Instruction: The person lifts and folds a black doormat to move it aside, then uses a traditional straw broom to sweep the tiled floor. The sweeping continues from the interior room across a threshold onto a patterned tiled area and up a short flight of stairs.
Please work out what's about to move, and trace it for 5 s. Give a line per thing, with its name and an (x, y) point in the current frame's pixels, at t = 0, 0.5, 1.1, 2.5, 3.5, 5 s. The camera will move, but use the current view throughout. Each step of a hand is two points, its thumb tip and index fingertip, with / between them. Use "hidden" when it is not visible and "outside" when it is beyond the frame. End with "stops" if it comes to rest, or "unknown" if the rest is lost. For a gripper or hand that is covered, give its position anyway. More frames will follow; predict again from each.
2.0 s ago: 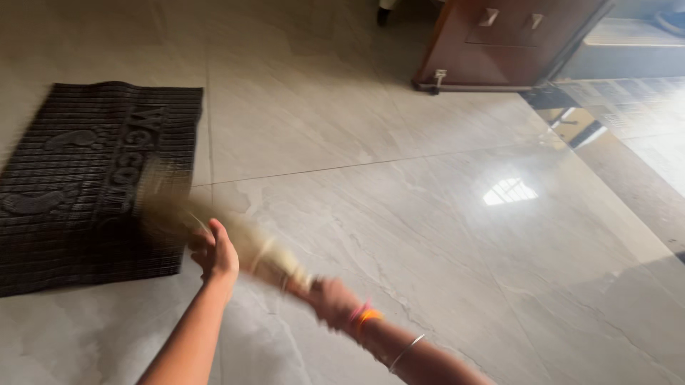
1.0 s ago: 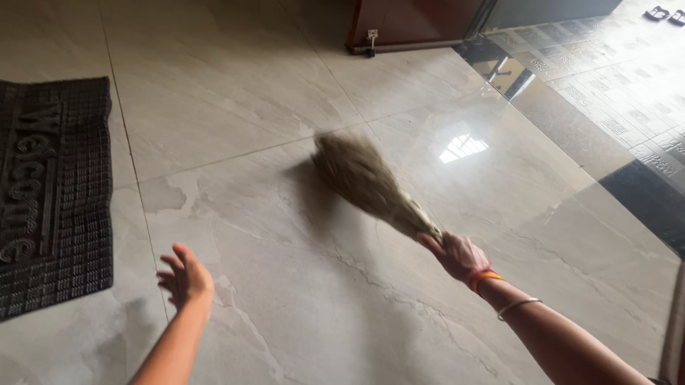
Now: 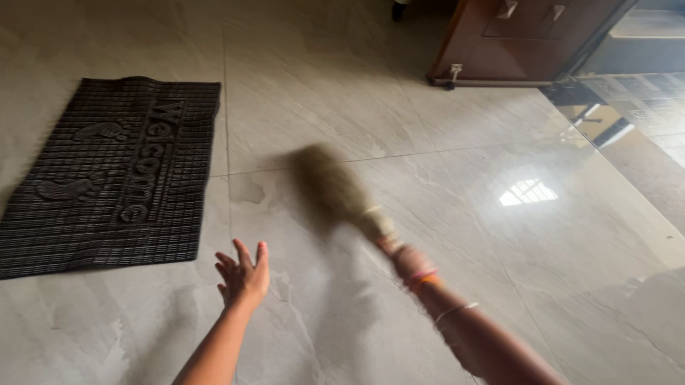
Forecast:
straw hand broom: (372, 225) (264, 258) (357, 210) (365, 191) (313, 196) (173, 105)
left hand: (263, 244)/(231, 240) (257, 209)/(232, 210) (219, 192)/(198, 195) (337, 224)/(329, 231) (301, 222)/(306, 208) (181, 166)/(162, 134)
right hand: (390, 259)/(386, 251) (280, 269)/(288, 243) (358, 244)/(370, 231) (364, 199)/(383, 183) (339, 232)/(337, 221) (344, 182)/(339, 169)

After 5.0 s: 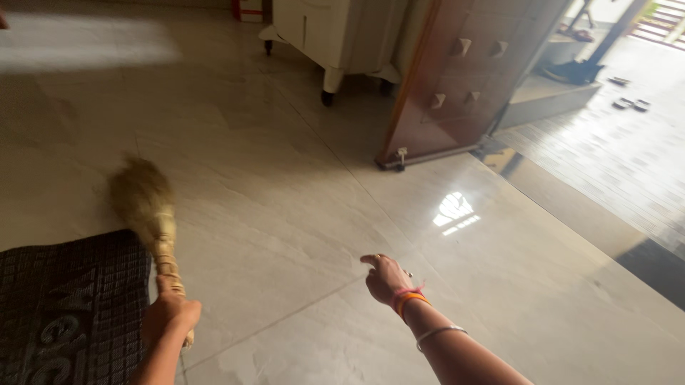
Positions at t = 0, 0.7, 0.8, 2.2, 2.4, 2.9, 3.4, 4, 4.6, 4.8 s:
straw hand broom: (163, 237) (367, 225) (363, 224) (414, 250) (399, 245) (448, 270) (417, 298) (433, 347) (472, 354) (526, 305)
left hand: (185, 305)/(153, 273) (317, 278)/(327, 240) (305, 284)/(315, 242) (401, 318)/(377, 278) (410, 324)/(378, 297) (345, 302)/(312, 286) (350, 254)/(321, 255) (360, 250)/(328, 254) (376, 250)/(346, 249) (362, 250)/(332, 248)
right hand: (373, 273)/(361, 259) (407, 280)/(391, 270) (405, 284)/(390, 273) (400, 250)/(391, 271) (392, 252)/(389, 279) (459, 294)/(466, 313) (455, 330)/(464, 336) (500, 378)/(510, 382) outside (554, 358)/(573, 374)

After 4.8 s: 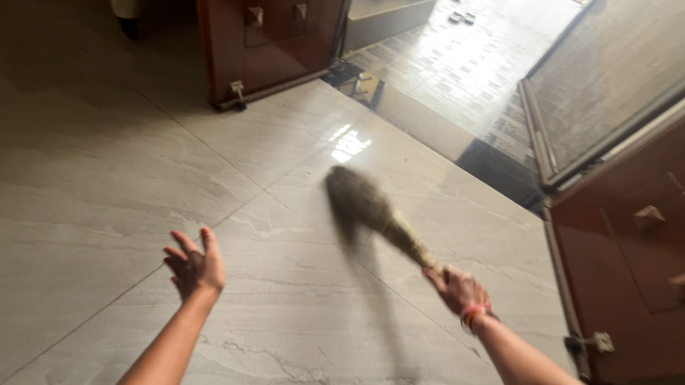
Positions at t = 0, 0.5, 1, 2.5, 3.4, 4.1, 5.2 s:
straw hand broom: (398, 232) (361, 217) (329, 246) (372, 159) (353, 142) (419, 181) (434, 316)
left hand: (208, 227)/(172, 230) (239, 232)/(190, 225) (307, 197)/(274, 187) (376, 167)/(369, 173) (357, 162)/(346, 155) (426, 196)/(411, 186) (412, 322)/(427, 307)
right hand: (423, 276)/(439, 283) (390, 255)/(403, 258) (375, 260)/(372, 243) (383, 174)/(366, 178) (358, 163)/(343, 168) (428, 212)/(410, 212) (401, 325)/(422, 342)

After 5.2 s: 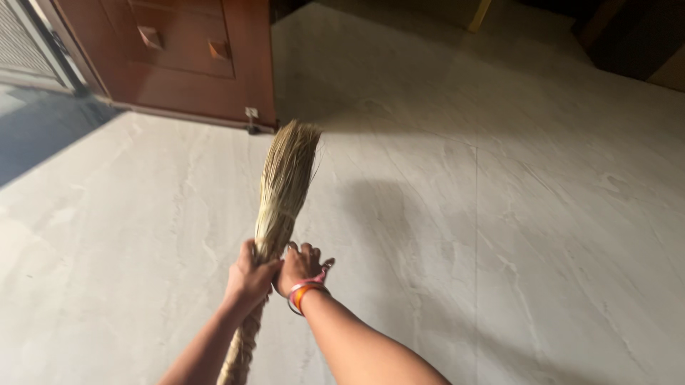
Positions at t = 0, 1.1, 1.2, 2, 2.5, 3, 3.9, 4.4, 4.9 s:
straw hand broom: (270, 237) (414, 314) (416, 341) (371, 363) (192, 277) (182, 336) (135, 359) (130, 342) (252, 288)
left hand: (278, 262)/(258, 244) (404, 335)/(395, 299) (411, 360)/(404, 321) outside/(347, 346) (181, 309)/(185, 270) (162, 357)/(155, 338) (115, 384)/outside (108, 364)/(89, 366) (237, 311)/(226, 292)
right hand: (276, 272)/(289, 251) (442, 356)/(438, 346) (438, 355)/(432, 341) outside (361, 384)/(357, 384) (314, 353)/(296, 339) (264, 343)/(241, 341) (266, 334)/(242, 327) (319, 313)/(306, 306)

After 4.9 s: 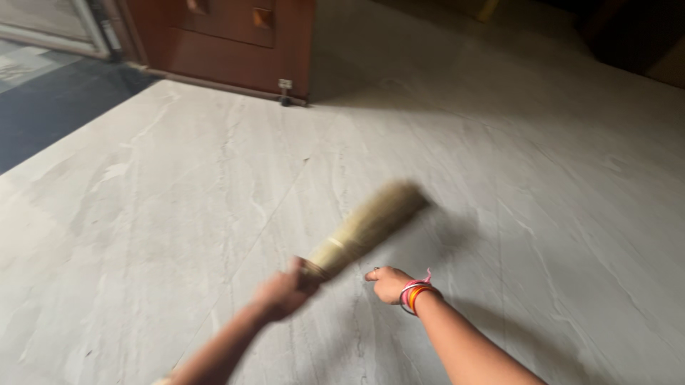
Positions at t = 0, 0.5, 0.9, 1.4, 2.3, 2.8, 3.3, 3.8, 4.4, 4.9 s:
straw hand broom: (326, 262) (285, 224) (377, 261) (365, 196) (450, 229) (430, 229) (631, 375) (590, 282) (596, 325) (461, 210)
left hand: (315, 283)/(299, 265) (299, 227)/(275, 209) (376, 269)/(369, 260) (373, 216)/(364, 206) (455, 259)/(440, 250) (439, 245)/(426, 251) (576, 352)/(570, 357) (572, 305)/(557, 295) (576, 335)/(568, 334) (477, 246)/(451, 230)
right hand: (387, 289)/(369, 281) (378, 284)/(364, 273) (389, 265)/(383, 264) (420, 260)/(425, 275) (460, 240)/(464, 262) (463, 238)/(471, 254) (585, 341)/(590, 364) (639, 360)/(653, 383) (613, 336)/(627, 343) (592, 339)/(604, 342)

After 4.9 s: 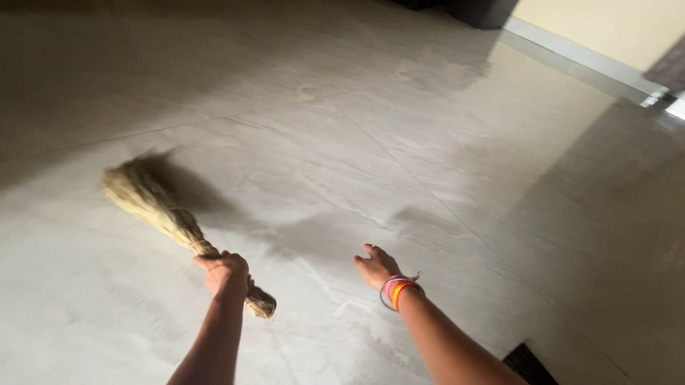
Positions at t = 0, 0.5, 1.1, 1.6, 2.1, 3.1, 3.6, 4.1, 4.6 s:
straw hand broom: (186, 232) (324, 232) (347, 204) (315, 179) (378, 195) (388, 165) (269, 174) (226, 128) (187, 146)
left hand: (230, 254)/(197, 257) (298, 270)/(291, 267) (338, 218)/(329, 218) (324, 198)/(310, 193) (297, 206)/(292, 202) (246, 208)/(246, 201) (217, 219)/(223, 212) (127, 255)/(135, 242) (82, 279)/(89, 267)
right hand: (357, 257)/(367, 246) (334, 239)/(338, 243) (356, 236)/(358, 238) (326, 199)/(325, 214) (366, 239)/(376, 221) (389, 208)/(399, 186) (306, 225)/(299, 189) (273, 182)/(266, 151) (223, 188)/(216, 160)

